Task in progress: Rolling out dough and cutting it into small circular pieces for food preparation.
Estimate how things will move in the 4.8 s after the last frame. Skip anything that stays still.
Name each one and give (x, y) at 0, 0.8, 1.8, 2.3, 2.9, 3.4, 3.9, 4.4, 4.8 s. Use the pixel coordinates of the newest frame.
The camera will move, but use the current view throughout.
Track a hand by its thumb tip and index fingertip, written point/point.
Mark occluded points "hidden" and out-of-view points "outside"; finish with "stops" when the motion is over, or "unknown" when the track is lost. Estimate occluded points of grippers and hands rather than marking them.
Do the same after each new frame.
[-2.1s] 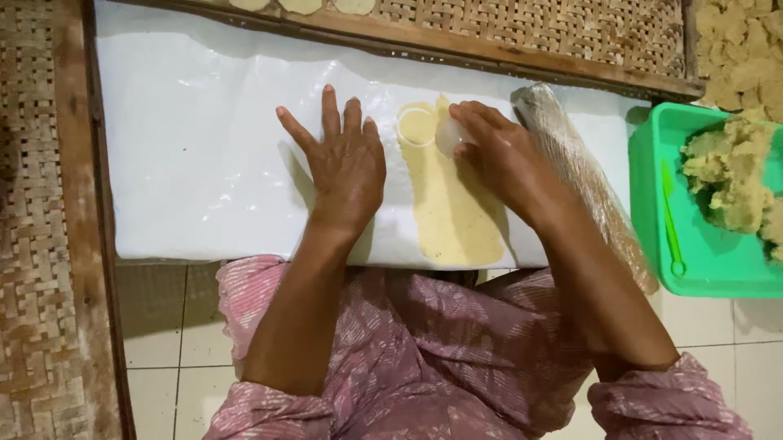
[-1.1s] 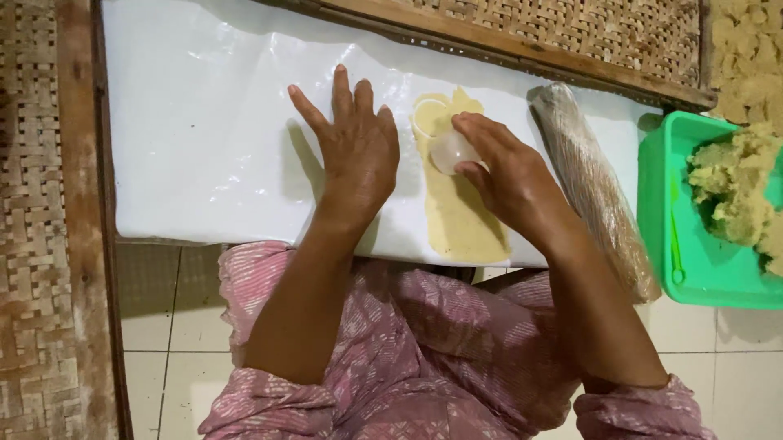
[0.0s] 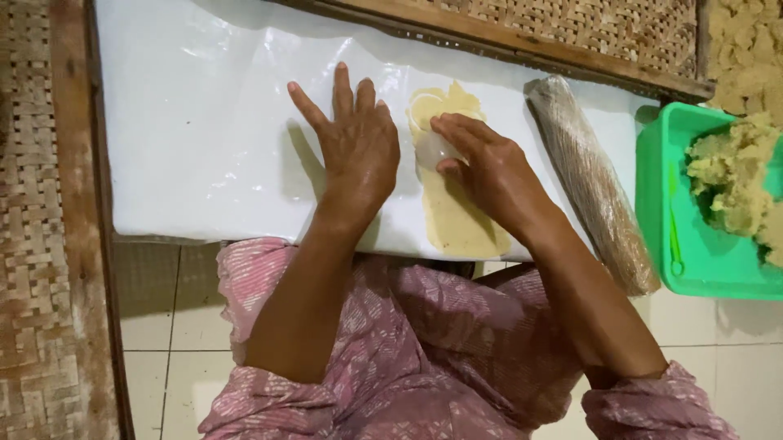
small translucent plastic cup: (433, 150) (434, 150) (479, 162) (477, 161) (480, 165) (478, 163) (535, 128) (460, 186) (448, 186)
left hand: (374, 125)/(371, 125) (381, 121)/(377, 118) (378, 117)/(372, 131) (378, 119)/(374, 120) (380, 119)/(379, 118) (386, 108)/(377, 122) stops
right hand: (439, 163)/(432, 117) (441, 163)/(435, 117) (485, 179)/(485, 131) (480, 181)/(479, 133) (481, 181)/(481, 136) (479, 183)/(479, 140) (560, 141)/(567, 96) (465, 206)/(463, 152) (452, 208)/(448, 157)

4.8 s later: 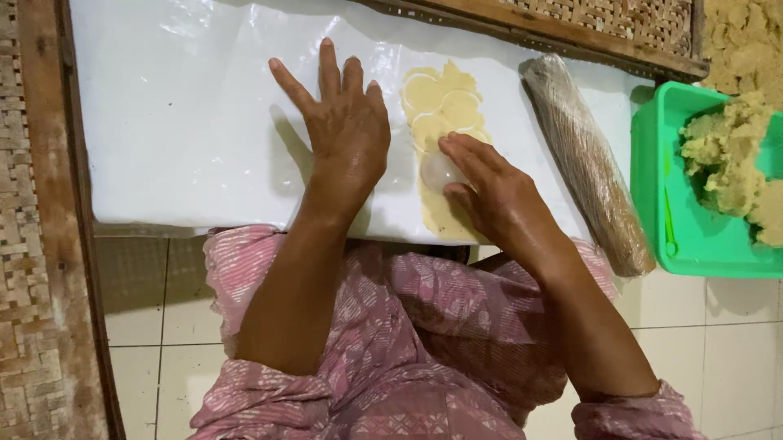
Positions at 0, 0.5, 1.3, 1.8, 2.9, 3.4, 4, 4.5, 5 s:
small translucent plastic cup: (440, 171) (441, 170) (445, 170) (461, 153) (449, 203) (449, 206) (451, 204) (453, 198) (575, 154)
left hand: (376, 94)/(361, 102) (377, 92)/(365, 106) (379, 95)/(369, 94) (371, 99)/(367, 104) (374, 90)/(366, 92) (373, 90)/(369, 91) (371, 94)/(367, 83) (377, 87)/(370, 77) (373, 99)/(367, 87)
right hand: (446, 193)/(440, 141) (445, 190)/(439, 144) (450, 190)/(445, 140) (474, 173)/(467, 126) (455, 225)/(451, 176) (453, 225)/(448, 179) (454, 225)/(447, 176) (453, 216)/(447, 169) (578, 175)/(600, 122)

